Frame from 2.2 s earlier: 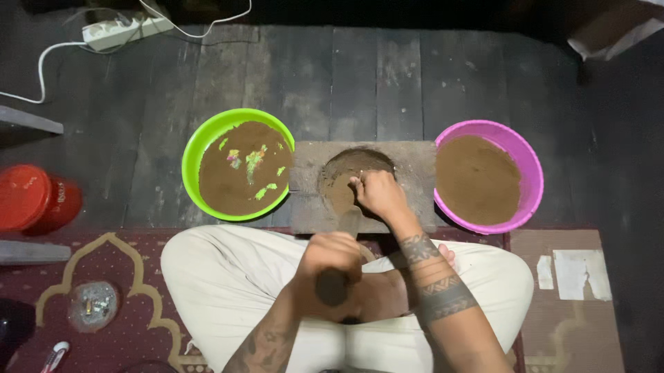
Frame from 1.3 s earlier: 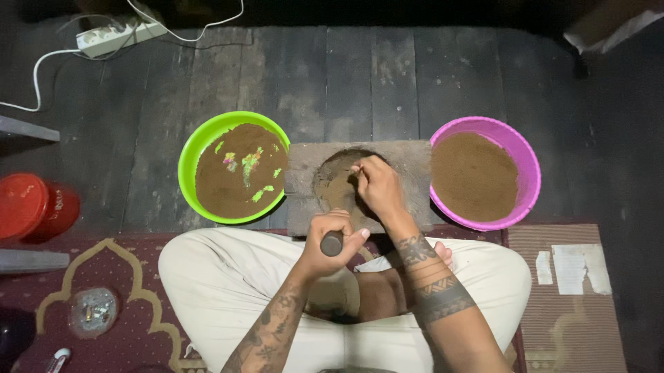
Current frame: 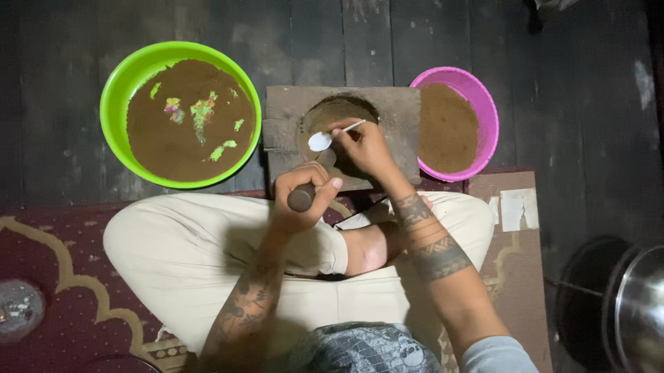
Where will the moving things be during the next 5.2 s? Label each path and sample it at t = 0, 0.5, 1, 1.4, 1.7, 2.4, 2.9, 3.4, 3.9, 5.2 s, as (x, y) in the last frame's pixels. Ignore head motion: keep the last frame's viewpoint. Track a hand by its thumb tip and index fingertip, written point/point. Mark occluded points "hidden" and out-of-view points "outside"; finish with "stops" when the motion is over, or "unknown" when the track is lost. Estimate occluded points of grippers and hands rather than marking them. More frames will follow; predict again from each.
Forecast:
dark pestle: (313, 177) (311, 174) (312, 173) (312, 172) (313, 171) (318, 169) (321, 176) (359, 185) (357, 182) (363, 195)
white plastic spoon: (335, 134) (361, 139) (355, 150) (359, 141) (360, 130) (353, 122) (360, 118) (353, 119) (347, 129) (339, 135)
left hand: (339, 179)/(317, 202) (338, 177)/(315, 198) (337, 176)/(317, 197) (338, 176)/(317, 196) (337, 174)/(316, 197) (336, 171)/(317, 195) (327, 165)/(316, 196) (386, 181)/(363, 213) (385, 181)/(363, 207) (402, 204)/(374, 230)
right hand: (335, 132)/(329, 128) (360, 137)/(355, 133) (353, 152)/(347, 148) (358, 143)/(357, 142) (361, 133)/(359, 130) (352, 123)/(352, 125) (363, 112)/(362, 121) (356, 116)/(352, 123) (346, 128)/(346, 130) (333, 135)/(332, 139)

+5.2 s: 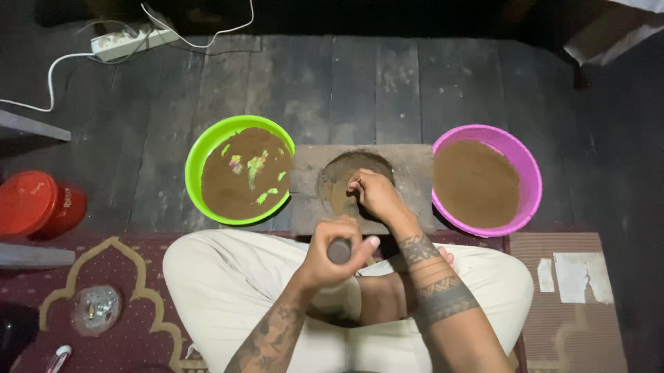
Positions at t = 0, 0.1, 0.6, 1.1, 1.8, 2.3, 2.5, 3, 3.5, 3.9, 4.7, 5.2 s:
dark pestle: (343, 230) (342, 235) (341, 226) (350, 227) (340, 229) (344, 225) (334, 223) (350, 228) (342, 228) (335, 234) (341, 232) (336, 246)
white plastic spoon: (356, 184) (358, 185) (356, 180) (351, 181) (362, 177) (351, 177) (354, 184) (366, 168) (358, 172) (354, 182) (364, 175) (355, 181)
left hand: (379, 241)/(353, 263) (375, 241)/(347, 265) (369, 233)/(348, 255) (379, 231)/(358, 252) (368, 230)/(345, 252) (369, 227)/(346, 245) (362, 224)/(340, 247) (377, 230)/(356, 247) (366, 228)/(347, 250) (364, 235)/(336, 260) (368, 236)/(345, 259) (375, 248)/(340, 275)
right hand: (351, 184)/(350, 188) (356, 178)/(356, 183) (355, 180)/(358, 185) (348, 179)/(346, 181) (358, 176)/(363, 182) (348, 173)/(347, 178) (352, 179)/(355, 184) (362, 166)/(364, 169) (355, 172)/(353, 174) (351, 181)/(357, 185) (360, 174)/(360, 180) (353, 184)/(357, 188)

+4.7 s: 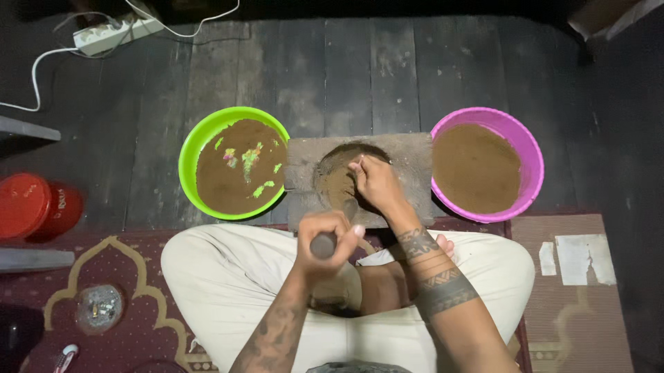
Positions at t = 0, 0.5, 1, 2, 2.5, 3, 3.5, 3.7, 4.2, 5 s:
dark pestle: (334, 226) (328, 241) (336, 223) (334, 218) (335, 221) (320, 229) (331, 221) (328, 236) (326, 231) (338, 238)
white plastic spoon: (358, 165) (349, 171) (355, 167) (356, 162) (354, 167) (346, 171) (353, 168) (354, 165) (344, 174) (358, 162)
left hand: (362, 228)/(339, 253) (368, 241)/(334, 270) (367, 229)/(344, 248) (360, 219)/(338, 240) (361, 222)/(338, 246) (356, 231)/(327, 257) (359, 225)/(336, 247) (362, 239)/(334, 269) (357, 236)/(337, 260) (374, 246)/(347, 271)
right hand: (354, 164)/(354, 170) (347, 174)/(351, 178) (351, 170)/(357, 174) (354, 158)/(356, 163) (351, 163)/(351, 169) (346, 173)/(347, 178) (352, 170)/(355, 172) (350, 169)/(350, 171) (340, 176)/(343, 180) (353, 163)/(359, 172)

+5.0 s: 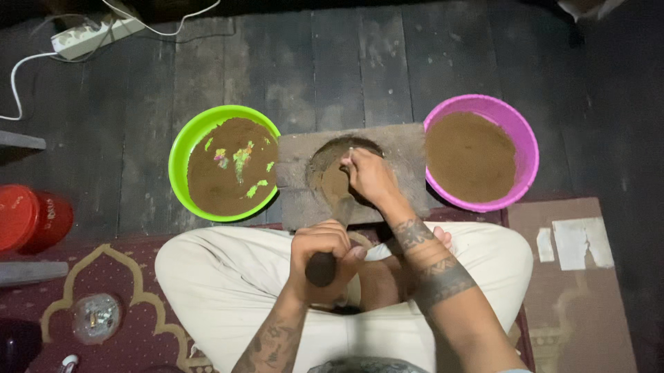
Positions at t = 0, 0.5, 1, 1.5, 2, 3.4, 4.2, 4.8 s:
dark pestle: (331, 238) (318, 232) (315, 205) (305, 203) (305, 206) (315, 213) (327, 218) (325, 223)
white plastic spoon: (350, 159) (340, 171) (346, 159) (365, 160) (352, 161) (361, 157) (354, 160) (347, 170)
left hand: (368, 245)/(342, 271) (350, 237)/(323, 263) (341, 213)/(321, 236) (334, 210)/(316, 231) (331, 213)/(312, 229) (334, 212)/(320, 233) (356, 223)/(333, 241) (357, 225)/(333, 246)
right hand: (345, 160)/(351, 168) (336, 171)/(339, 177) (345, 155)/(346, 159) (360, 157)/(365, 160) (344, 162)/(348, 159) (357, 153)/(360, 154) (354, 158)/(353, 159) (346, 169)/(350, 172)

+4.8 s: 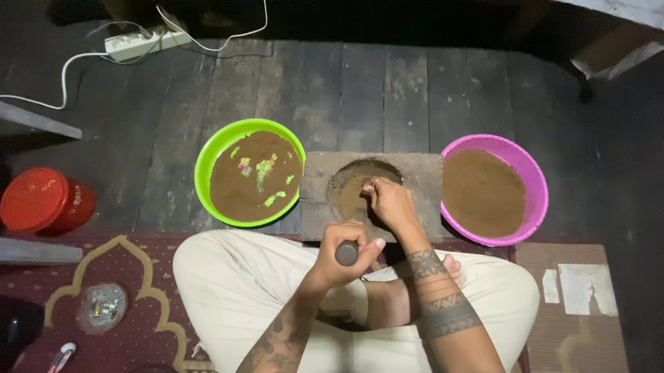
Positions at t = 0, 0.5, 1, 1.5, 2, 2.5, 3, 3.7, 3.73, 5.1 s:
left hand: (381, 240)/(356, 257) (385, 251)/(356, 270) (378, 238)/(358, 260) (372, 239)/(350, 257) (389, 255)/(354, 274) (377, 234)/(356, 258) (366, 228)/(348, 251) (382, 238)/(362, 256) (382, 238)/(362, 257) (374, 235)/(354, 257)
right hand: (368, 187)/(371, 191) (365, 190)/(365, 191) (370, 176)/(370, 177) (371, 180)/(369, 184) (365, 184)/(367, 190) (366, 191)/(369, 195) (362, 181)/(360, 182) (369, 175)/(369, 179) (368, 178)/(368, 182) (358, 182)/(357, 186)

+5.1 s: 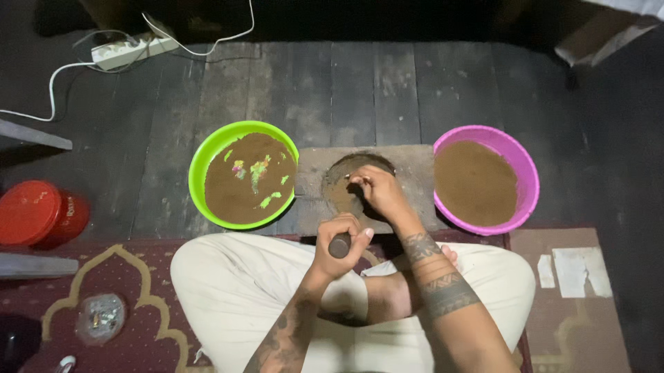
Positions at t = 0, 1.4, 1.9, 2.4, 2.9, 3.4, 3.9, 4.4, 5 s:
white plastic spoon: (356, 178) (360, 182) (368, 170) (367, 179) (357, 184) (363, 178) stops
left hand: (370, 226)/(352, 249) (361, 225)/(340, 246) (375, 227)/(354, 250) (375, 241)/(349, 264) (368, 235)/(346, 262) (374, 221)/(351, 246) (372, 229)/(350, 246) (371, 225)/(353, 249) (381, 244)/(358, 273)
right hand: (352, 177)/(351, 182) (351, 183)/(349, 185) (369, 166)/(368, 171) (363, 174)/(364, 182) (354, 184)/(357, 186) (363, 177)/(364, 181) (361, 169)/(361, 171) stops

